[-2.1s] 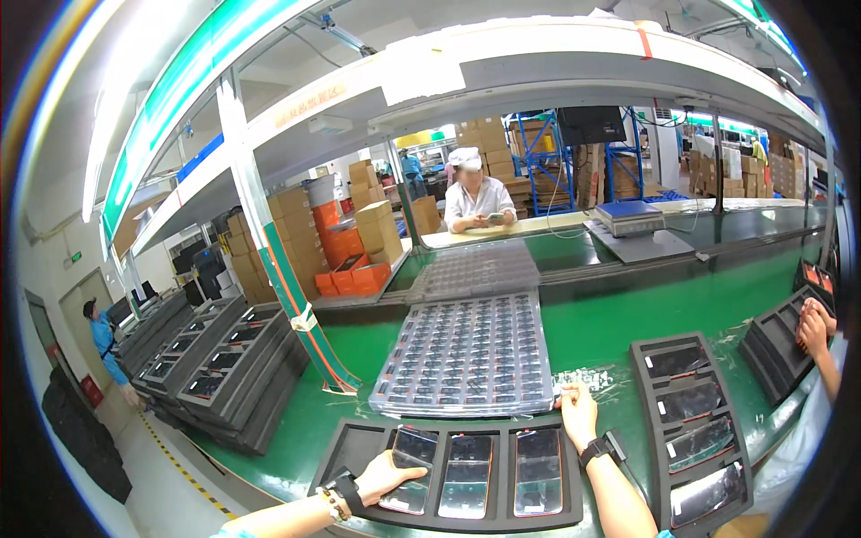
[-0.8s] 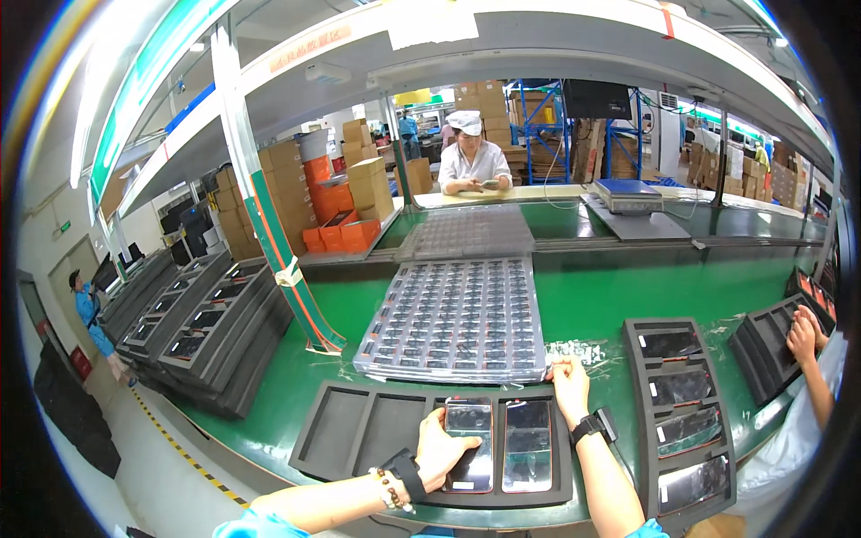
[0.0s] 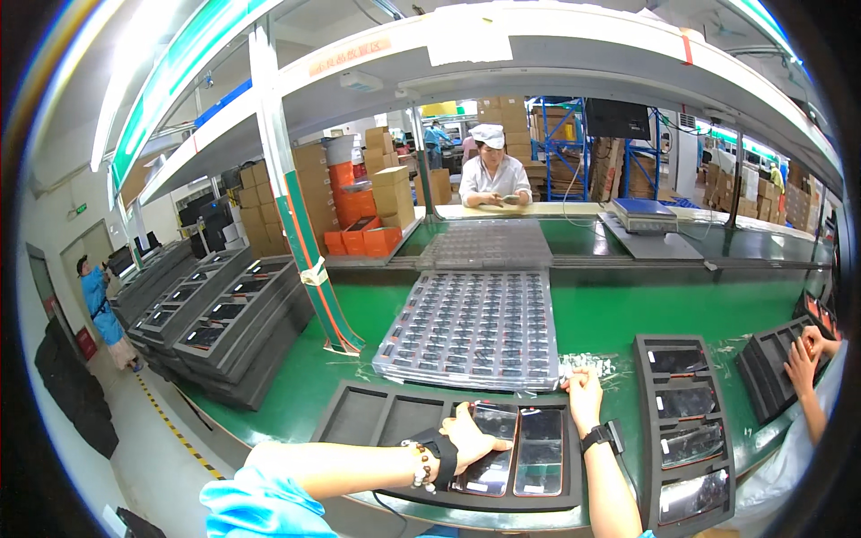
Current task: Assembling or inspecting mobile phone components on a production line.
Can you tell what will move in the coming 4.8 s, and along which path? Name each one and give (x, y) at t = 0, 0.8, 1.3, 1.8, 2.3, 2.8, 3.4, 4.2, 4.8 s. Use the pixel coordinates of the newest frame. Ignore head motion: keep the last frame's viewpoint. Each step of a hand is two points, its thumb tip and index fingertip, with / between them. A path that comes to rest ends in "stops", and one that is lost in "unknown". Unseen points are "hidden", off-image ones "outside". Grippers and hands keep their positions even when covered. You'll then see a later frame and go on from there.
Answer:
stack of orange-edged phones: (490, 448) (494, 452) (521, 438) (549, 440) (552, 444) (474, 424) (459, 439) (478, 448) (482, 446)
orange-edged phone: (460, 437) (467, 438) (487, 413) (515, 409) (515, 417) hidden hidden hidden hidden
left hand: (508, 445)/(465, 410) (499, 449)/(489, 441) (523, 435)/(524, 435) (550, 439)/(551, 436) (549, 441)/(551, 445) (458, 456)/(450, 427) (460, 465)/(477, 419) (461, 469)/(482, 425) (466, 464)/(481, 424)
right hand: (575, 377)/(575, 371) (574, 382)/(581, 371) (572, 377)/(577, 370) (560, 380)/(566, 373) (562, 381)/(567, 373) (564, 367)/(560, 369) (491, 419)/(482, 420) (553, 347)/(544, 339) (552, 322)/(551, 319)

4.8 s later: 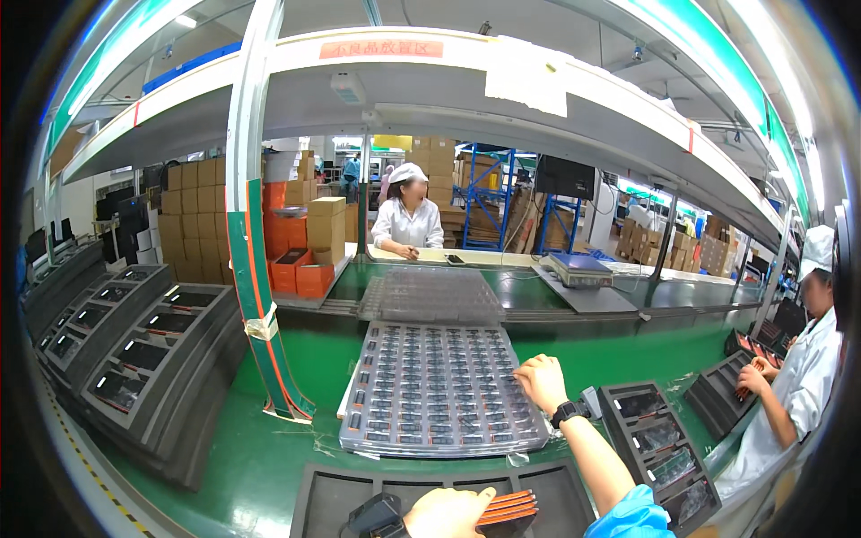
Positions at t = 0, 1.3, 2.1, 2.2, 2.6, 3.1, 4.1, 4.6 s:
left hand: (482, 536)/(487, 494) outside/(487, 499) (509, 501)/(487, 478) (504, 505)/(492, 479) (501, 518)/(496, 513) (498, 508)/(489, 511) (487, 515)/(490, 504) (488, 517)/(491, 504)
right hand: (518, 379)/(517, 376) (504, 365)/(506, 363) (514, 486)/(510, 478) (513, 498)/(509, 488) (518, 510)/(514, 489) (544, 478)/(535, 468) (524, 516)/(520, 508) (521, 510)/(522, 503)

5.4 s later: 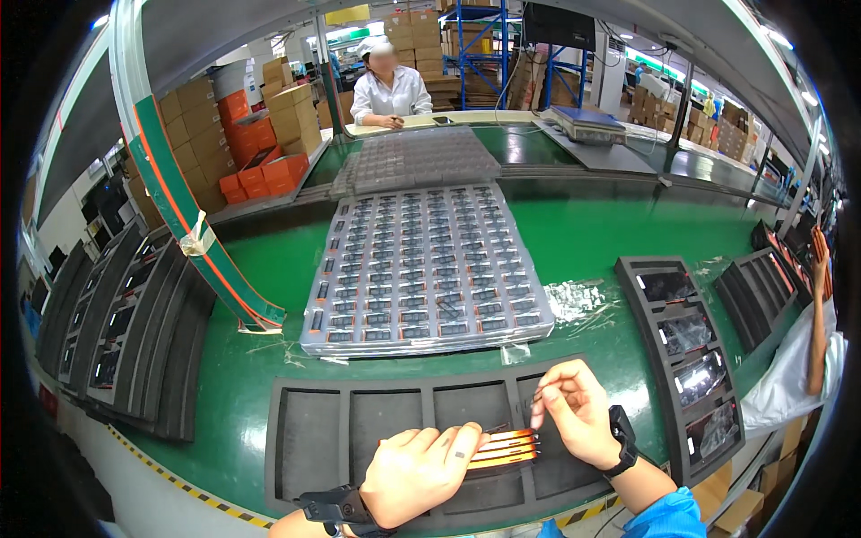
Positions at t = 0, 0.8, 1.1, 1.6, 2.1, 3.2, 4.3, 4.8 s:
right hand: (543, 393)/(540, 385) (519, 435)/(518, 433) (519, 440)/(520, 438) (525, 436)/(519, 421) (514, 445)/(506, 424) (528, 442)/(546, 440) (520, 460)/(514, 451) (529, 454)/(524, 449)

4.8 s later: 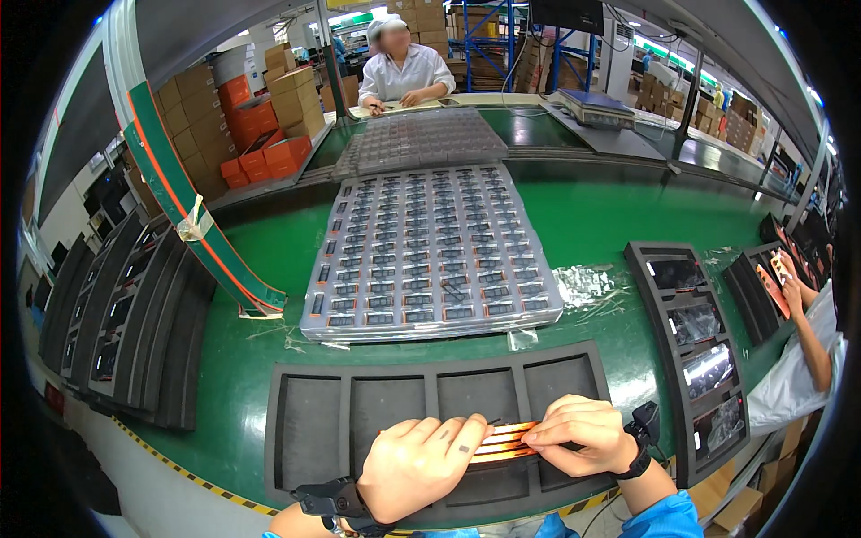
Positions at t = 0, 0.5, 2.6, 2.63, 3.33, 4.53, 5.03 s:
left hand: (479, 436)/(472, 425) (478, 438)/(473, 424) (450, 412)/(444, 417) (450, 413)/(444, 417) (461, 421)/(457, 427) (469, 448)/(484, 423) (478, 440)/(481, 426)
right hand: (536, 447)/(531, 441) (531, 432)/(515, 403) (509, 439)/(487, 417) (509, 440)/(487, 417) (506, 448)/(486, 425) (513, 443)/(511, 430) (552, 424)/(565, 417)

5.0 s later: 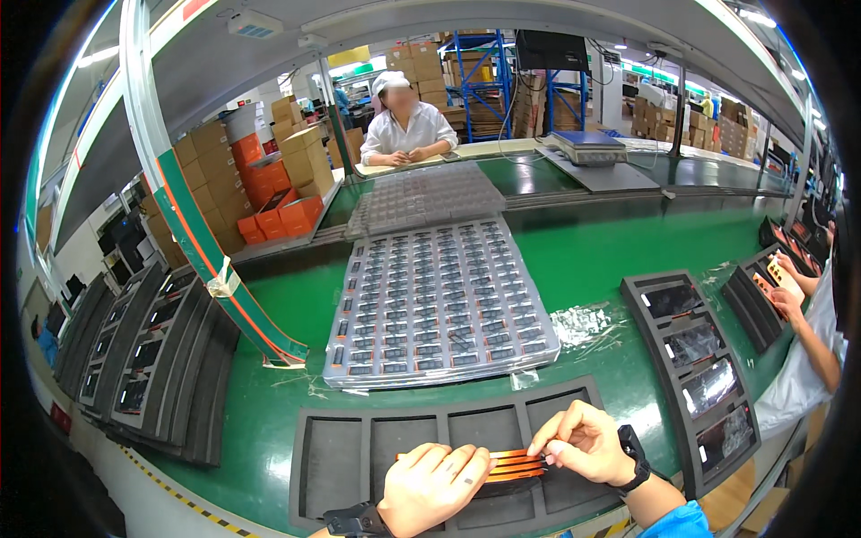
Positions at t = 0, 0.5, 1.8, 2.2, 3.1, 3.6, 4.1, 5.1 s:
stack of orange-edged phones: (499, 469) (500, 469) (487, 469) (453, 443) (450, 451) (414, 444) (339, 445) (392, 413)
orange-edged phone: hidden hidden hidden hidden (497, 464) (500, 449) (575, 449) (663, 483)
black four-slot foam tray: (447, 460) (447, 460) (447, 460) (447, 460) (447, 460) (447, 460) (447, 460) (564, 455)
left hand: (482, 466)/(483, 453) (482, 464)/(482, 456) (485, 507)/(474, 459) (455, 483)/(431, 441) (408, 461)/(406, 455) (404, 449)/(389, 440) (333, 441)/(325, 424) (289, 465)/(304, 448)
right hand: (548, 450)/(559, 442) (532, 475)/(537, 466) (543, 450)/(537, 450) (543, 420)/(538, 428) (499, 466)/(489, 457) (503, 454)/(505, 435) (575, 459)/(589, 412) outside/(680, 507)

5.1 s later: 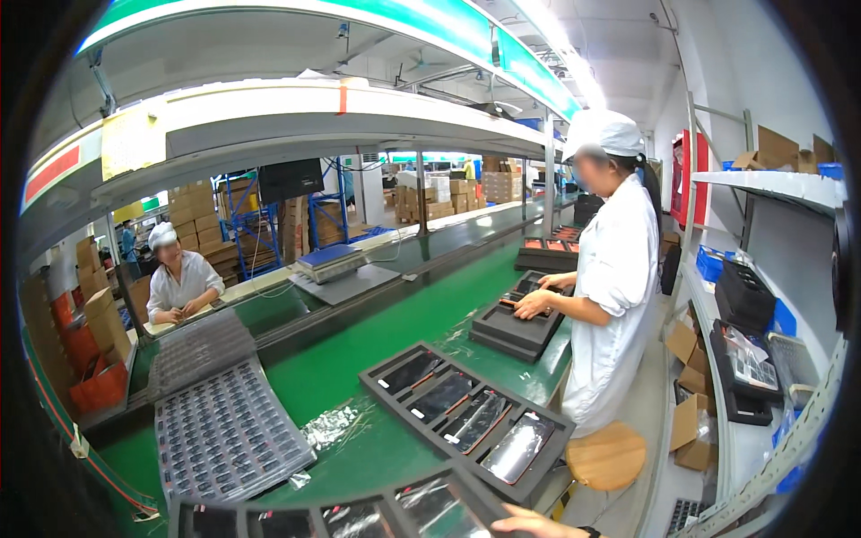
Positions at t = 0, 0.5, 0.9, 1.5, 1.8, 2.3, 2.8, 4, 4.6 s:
stack of orange-edged phones: (215, 525) (400, 366) (400, 368) (398, 362) (402, 364) (412, 359) stops
orange-edged phone: (441, 511) (565, 415) (540, 429) (539, 427) (534, 433) (532, 423) (525, 431) (516, 439) (518, 442)
black four-slot foam tray: (336, 519) (478, 399) (470, 404) (469, 400) (468, 405) (472, 399) (468, 404) stops
left hand: outside (317, 526)/(332, 475) outside outside outside outside outside (452, 527)/(454, 490) (474, 521)/(473, 482)
right hand: outside/(487, 518) (586, 440)/(574, 435) (563, 452)/(562, 443) (558, 458)/(549, 449) (551, 468)/(546, 455) (543, 465)/(546, 444) (535, 466)/(546, 443) (533, 481)/(524, 472) (537, 487)/(533, 478)

